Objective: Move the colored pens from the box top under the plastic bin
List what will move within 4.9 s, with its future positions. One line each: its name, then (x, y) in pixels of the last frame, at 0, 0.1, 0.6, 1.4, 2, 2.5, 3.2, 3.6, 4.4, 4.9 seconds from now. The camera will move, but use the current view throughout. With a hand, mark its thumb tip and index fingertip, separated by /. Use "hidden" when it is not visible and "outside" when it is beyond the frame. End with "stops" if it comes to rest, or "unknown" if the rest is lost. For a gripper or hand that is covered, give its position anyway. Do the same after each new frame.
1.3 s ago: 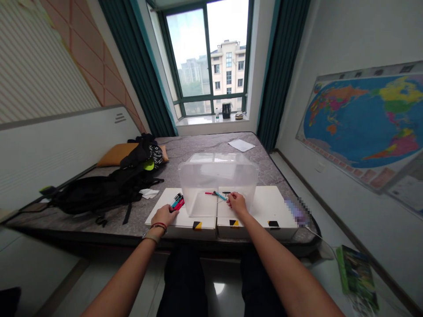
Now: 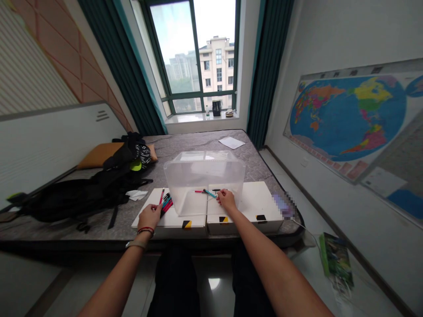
red pen with black grip: (161, 198) (150, 198) (192, 206) (210, 197) stops
left hand: (163, 204)/(159, 209) (154, 201)/(155, 207) (203, 203)/(201, 202) (212, 200)/(212, 199) (202, 202)/(203, 202) (202, 202)/(202, 205) (201, 202)/(201, 204) (199, 201)/(200, 204) (201, 202)/(201, 206) (202, 202)/(201, 207)

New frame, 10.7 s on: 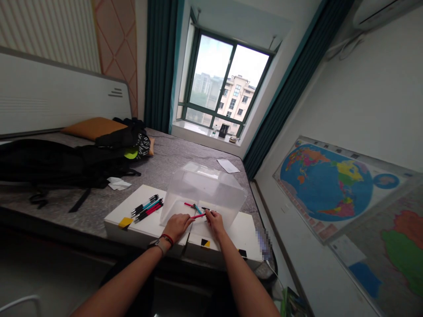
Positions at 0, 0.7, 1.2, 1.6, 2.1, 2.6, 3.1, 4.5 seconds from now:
red pen with black grip: (198, 216) (198, 217) (200, 216) (199, 216) (195, 215) (196, 216) (204, 208) (198, 211)
left hand: (193, 219)/(188, 223) (194, 221)/(190, 222) (194, 220)/(189, 223) (193, 220)/(188, 223) (191, 219)/(191, 217) (191, 220)/(194, 218) (189, 217)/(190, 217) (189, 217)/(192, 209)
right hand: (207, 210)/(207, 218) (206, 211)/(206, 218) (206, 212)/(206, 217) (207, 214)/(207, 213) (206, 211)/(206, 213) (197, 218)/(196, 216) (208, 208)/(206, 206) (206, 215)/(207, 206)

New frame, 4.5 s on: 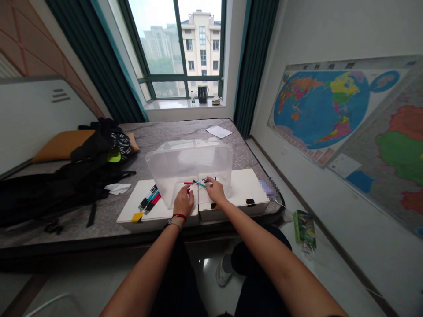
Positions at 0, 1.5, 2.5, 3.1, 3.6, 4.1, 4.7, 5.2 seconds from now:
red pen with black grip: (198, 184) (197, 186) (199, 188) (198, 187) (190, 183) (190, 183) (194, 183) (200, 186)
left hand: (192, 192)/(192, 185) (201, 188)/(197, 187) (197, 184)/(196, 192) (196, 183)/(196, 192) (188, 181)/(190, 189) (188, 181)/(189, 189) (191, 182)/(192, 190) (195, 183)/(197, 189)
right hand: (207, 185)/(205, 177) (208, 182)/(209, 192) (208, 185)/(209, 191) (208, 186)/(210, 186) (208, 188)/(207, 186) (207, 191)/(207, 189) (206, 187)/(207, 187) (209, 183)/(211, 184)

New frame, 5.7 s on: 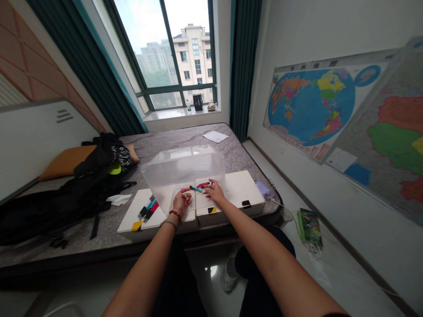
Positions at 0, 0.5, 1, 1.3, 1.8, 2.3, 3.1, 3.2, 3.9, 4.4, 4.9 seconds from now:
black pen: hidden hidden hidden (137, 204) (137, 204) (141, 197) (119, 207) (123, 212) (181, 195) (175, 201) (174, 201)
left hand: (187, 193)/(189, 189) (193, 192)/(190, 190) (197, 182)/(196, 177) (191, 190)/(187, 183) (155, 206)/(150, 210) (157, 200)/(160, 200) (139, 198)/(140, 200) (155, 207)/(153, 206) (195, 194)/(198, 192) (193, 199)/(197, 193) (191, 200)/(196, 193)
right hand: (205, 189)/(208, 182) (205, 191)/(204, 190) (206, 192)/(204, 191) (205, 191)/(203, 191) (202, 191)/(203, 192) (199, 196)/(200, 196) (199, 205)/(199, 198) (198, 203)/(199, 198) (201, 186)/(207, 197) (201, 185)/(203, 198) (196, 188)/(200, 196)

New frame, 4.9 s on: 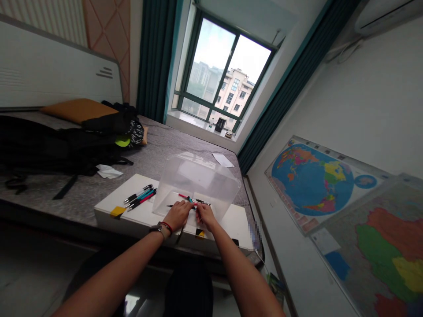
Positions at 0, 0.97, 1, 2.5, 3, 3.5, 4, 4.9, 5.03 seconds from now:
black pen: (183, 206) (202, 209) (202, 209) (201, 211) (203, 210) (202, 209) (202, 209) (203, 206) (204, 206)

